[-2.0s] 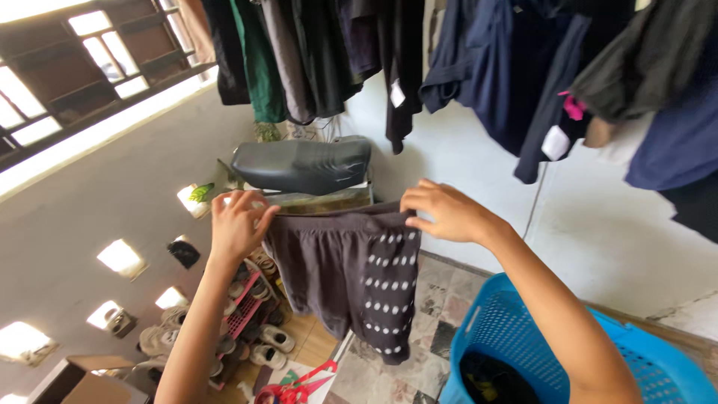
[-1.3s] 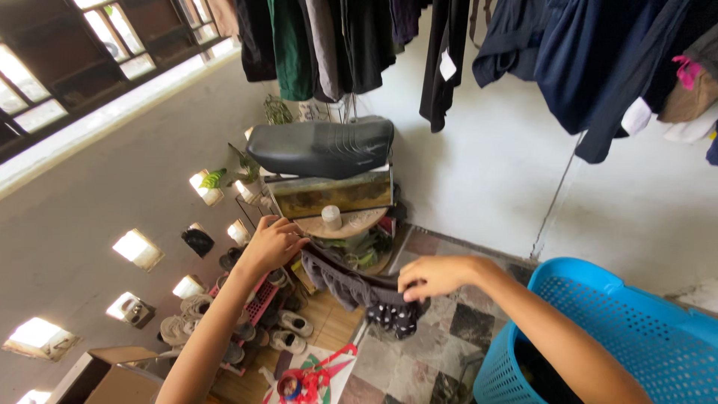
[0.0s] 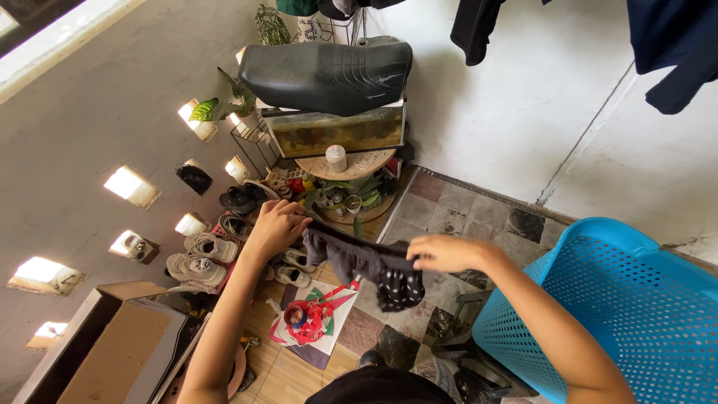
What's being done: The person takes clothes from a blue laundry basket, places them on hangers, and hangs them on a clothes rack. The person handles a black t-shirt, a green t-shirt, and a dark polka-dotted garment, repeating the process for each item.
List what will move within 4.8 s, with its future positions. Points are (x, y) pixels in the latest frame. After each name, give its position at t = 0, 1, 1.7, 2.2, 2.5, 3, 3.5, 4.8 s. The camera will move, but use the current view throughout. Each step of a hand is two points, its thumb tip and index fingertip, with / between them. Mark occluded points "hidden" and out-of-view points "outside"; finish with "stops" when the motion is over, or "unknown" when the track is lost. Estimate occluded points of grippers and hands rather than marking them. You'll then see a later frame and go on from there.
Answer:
dark polka-dotted shorts: (365, 264) (403, 239) (435, 214) (409, 188) (379, 168) (347, 175) (360, 190) (353, 203)
left hand: (309, 222)/(305, 223) (344, 208)/(335, 207) (372, 174)/(362, 176) (357, 138)/(351, 135) (326, 117)/(322, 117) (309, 132)/(311, 132) (326, 155)/(329, 148) (323, 174)/(324, 165)
right hand: (418, 270)/(413, 268) (457, 203)/(457, 201) (473, 198)/(471, 200) (463, 176)/(458, 172) (425, 160)/(425, 158) (393, 196)/(390, 187) (402, 208)/(404, 206) (369, 232)/(376, 233)

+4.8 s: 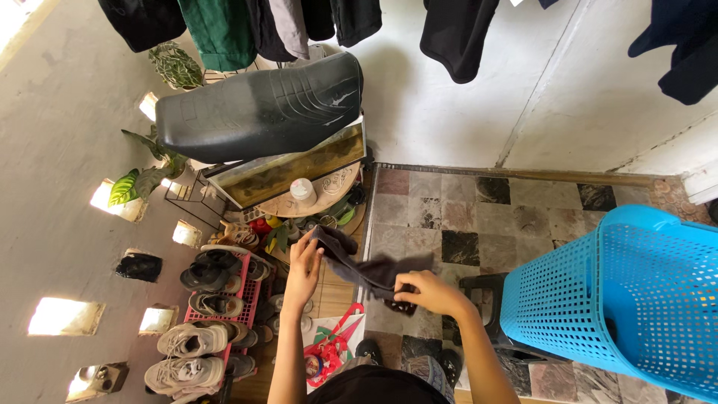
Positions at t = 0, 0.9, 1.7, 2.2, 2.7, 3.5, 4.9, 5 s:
dark polka-dotted shorts: (368, 273) (368, 273) (374, 271) (371, 257) (366, 255) (364, 251) (334, 234) (330, 232)
left hand: (323, 251)/(319, 237) (324, 249)/(320, 234) (320, 245)/(320, 230) (313, 234)/(310, 218) (311, 232)/(309, 223) (306, 227)/(304, 216) (335, 178)/(332, 174) (327, 166)/(334, 168)
right hand: (397, 299)/(404, 297) (403, 300)/(397, 294) (421, 243)/(418, 238) (416, 228)/(411, 223) (403, 236)/(398, 233) (410, 220)/(405, 213) (371, 207)/(366, 184) (371, 187)/(369, 175)

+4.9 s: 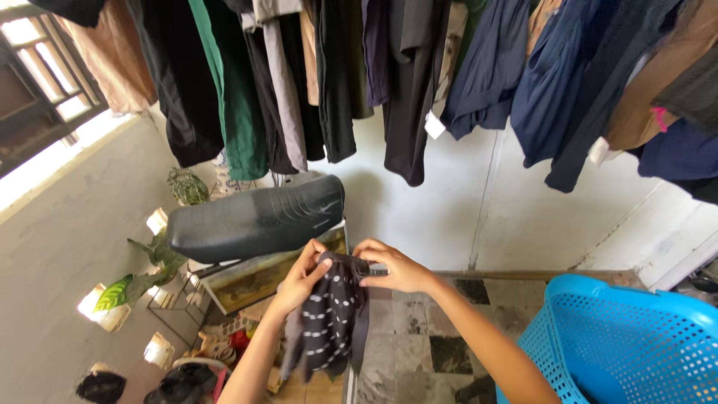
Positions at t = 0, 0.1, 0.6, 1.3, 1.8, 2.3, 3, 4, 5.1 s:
dark polka-dotted shorts: (330, 312) (326, 310) (341, 274) (273, 161) (282, 78) (294, 44) (272, 68) (300, 227) (359, 287)
purple t-shirt on a wire hanger: (375, 56) (375, 56) (375, 56) (375, 56) outside outside outside (434, 198) (519, 393)
left hand: (331, 261)/(328, 259) (324, 251)/(329, 253) (326, 238)/(334, 234) (261, 116)/(267, 92) (257, 51)/(265, 36) (265, 29)/(271, 19) (240, 0)/outside (277, 181)/(282, 165) (337, 243)/(345, 243)
right hand: (362, 284)/(356, 265) (361, 267)/(359, 257) (340, 209)/(334, 204) outside outside outside outside (488, 102)/(490, 107) (618, 360)/(615, 351)

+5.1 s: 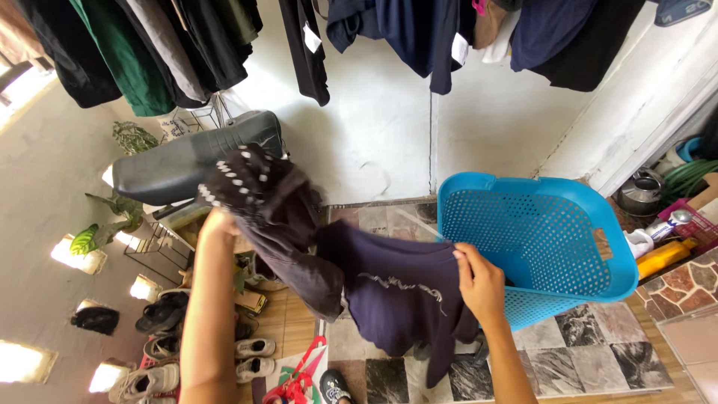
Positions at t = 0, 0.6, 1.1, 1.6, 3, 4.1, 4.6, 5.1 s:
dark polka-dotted shorts: (275, 224) (313, 239) (312, 243) (275, 251) (214, 143) hidden outside outside
purple t-shirt on a wire hanger: (398, 292) (379, 280) (365, 281) (315, 261) (266, 179) hidden outside outside
left hand: (245, 186)/(257, 186) (315, 232)/(318, 209) (298, 225)/(296, 224) (290, 230)/(286, 230) (156, 11)/(163, 34) (164, 9)/outside (150, 16)/outside (153, 21)/outside
right hand: (459, 252)/(459, 246) (409, 261)/(405, 252) (384, 245)/(382, 238) (303, 221)/(313, 215) (263, 112)/(274, 110) unknown

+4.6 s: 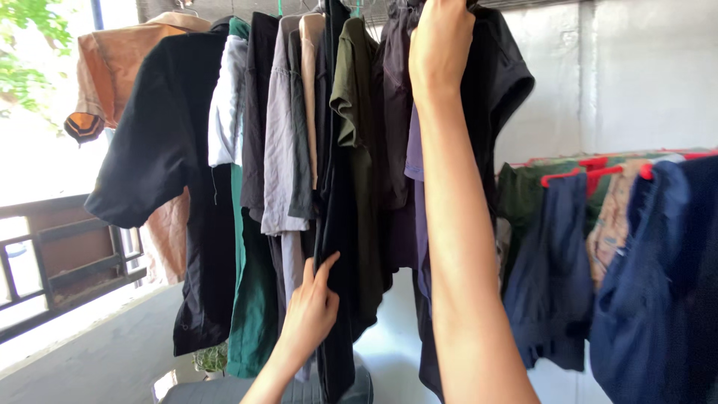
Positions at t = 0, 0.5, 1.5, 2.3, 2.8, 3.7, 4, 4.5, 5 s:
dark polka-dotted shorts: (397, 101) (395, 39) (411, 76) (433, 103) (425, 108) (360, 77) (371, 68) (368, 51) hidden
purple t-shirt on a wire hanger: (415, 180) (399, 182) (420, 171) (447, 184) (439, 192) (362, 181) (381, 198) (365, 208) (378, 166)
olive green t-shirt: (359, 146) (359, 146) (370, 155) (326, 154) (261, 165) (309, 154) (331, 155) (316, 154) (316, 178)
long black garment: (334, 224) (351, 193) (367, 169) (367, 169) (367, 169) (367, 169) (367, 169) (367, 169) hidden
left hand: (328, 293)/(333, 254) (328, 295)/(337, 251) (379, 168)/(382, 140) (287, 142)/(285, 134) (209, 157)/(203, 141) (309, 181)/(308, 174) (332, 183)/(334, 174) (340, 205)/(348, 188) (351, 292)/(358, 258)
right hand: (439, 13)/(439, 7) (430, 8)/outside (444, 49)/(452, 34) (503, 54)/(514, 34) (488, 56)/(499, 36) (391, 39)/(393, 35) (386, 58)/(390, 55) (353, 105)/(371, 60) (361, 202)/(358, 168)

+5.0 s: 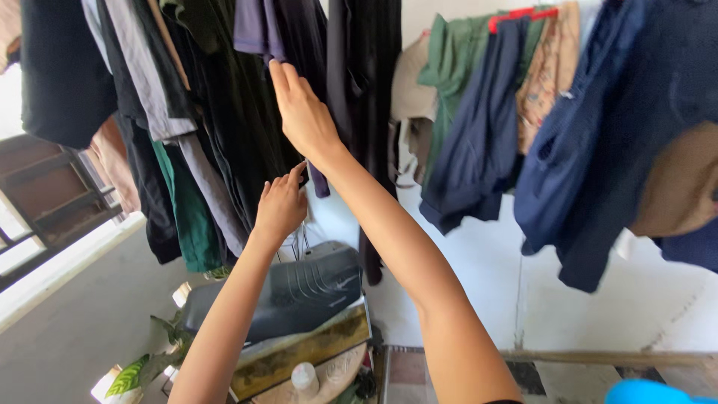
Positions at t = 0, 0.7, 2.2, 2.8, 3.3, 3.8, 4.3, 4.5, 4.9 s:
purple t-shirt on a wire hanger: (289, 50) (299, 164) hidden hidden hidden hidden hidden hidden hidden
left hand: (302, 196)/(304, 162) (370, 345)/(391, 319) outside outside outside outside outside outside outside
right hand: (290, 101)/(274, 59) (407, 397)/(399, 380) outside outside outside outside outside outside outside

